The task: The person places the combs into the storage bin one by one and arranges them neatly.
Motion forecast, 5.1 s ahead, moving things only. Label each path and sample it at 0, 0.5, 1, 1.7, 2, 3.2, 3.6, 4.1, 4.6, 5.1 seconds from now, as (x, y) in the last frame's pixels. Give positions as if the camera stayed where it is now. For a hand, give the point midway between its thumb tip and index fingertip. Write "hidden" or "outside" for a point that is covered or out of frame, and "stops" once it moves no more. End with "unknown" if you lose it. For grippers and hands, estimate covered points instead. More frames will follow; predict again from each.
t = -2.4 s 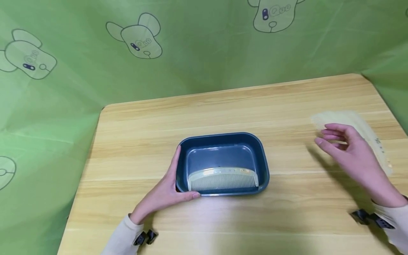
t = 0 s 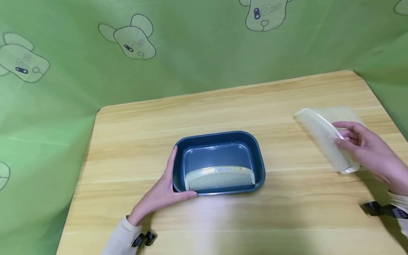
translucent cream comb: (328, 140) (318, 142) (301, 143) (279, 148) (268, 152) (235, 159) (226, 161) (219, 171) (215, 177) (217, 178)
right hand: (338, 132) (331, 133) (316, 134) (291, 138) (281, 142) (247, 150) (238, 153) (230, 159) (226, 165) (230, 167)

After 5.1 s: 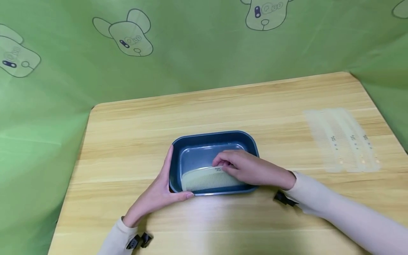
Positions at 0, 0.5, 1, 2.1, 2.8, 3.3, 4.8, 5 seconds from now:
translucent cream comb: (325, 140) (325, 140) (325, 140) (325, 140) (325, 140) (339, 141) (326, 144) (324, 144)
right hand: (227, 167) (227, 169) (238, 158) (305, 142) (330, 140) (336, 151) (330, 141) (329, 141)

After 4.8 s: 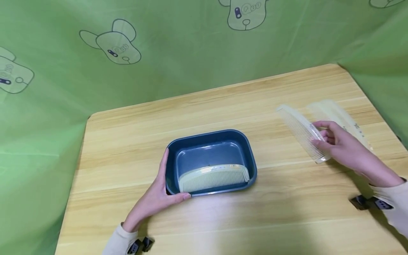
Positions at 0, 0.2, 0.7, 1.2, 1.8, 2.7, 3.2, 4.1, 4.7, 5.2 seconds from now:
translucent cream comb: (305, 133) (302, 133) (295, 132) (284, 135) (273, 140) (249, 146) (231, 154) (213, 170) (212, 175) (210, 178)
right hand: (320, 132) (319, 133) (314, 132) (304, 134) (294, 138) (273, 140) (256, 145) (235, 158) (232, 164) (230, 167)

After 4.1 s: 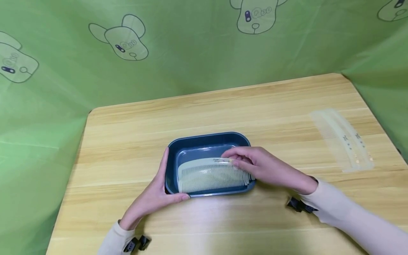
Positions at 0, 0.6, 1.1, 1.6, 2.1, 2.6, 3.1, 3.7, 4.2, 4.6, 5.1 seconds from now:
translucent cream comb: (215, 171) (213, 177) stops
right hand: (237, 161) (234, 166) (232, 169) (234, 169) (234, 171) (240, 165) (265, 150) (300, 139) (325, 139) (338, 141) (344, 142)

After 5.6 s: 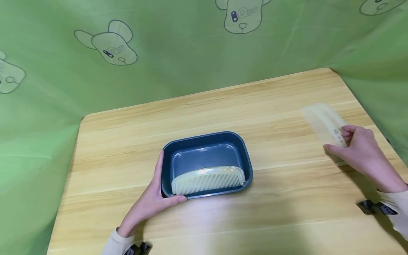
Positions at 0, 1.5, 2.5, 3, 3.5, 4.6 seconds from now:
translucent cream comb: (328, 133) (321, 132) (291, 133) (268, 139) (248, 147) (214, 159)
right hand: (340, 140) (336, 133) (312, 131) (291, 136) (272, 142) (239, 151)

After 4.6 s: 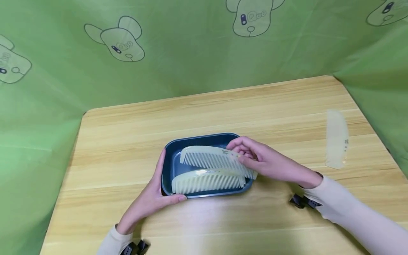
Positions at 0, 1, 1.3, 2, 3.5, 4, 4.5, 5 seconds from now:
translucent cream comb: (219, 159) (208, 178) stops
right hand: (242, 153) (228, 166) (226, 169) (225, 170) (241, 154) (267, 150) (287, 146) (316, 141)

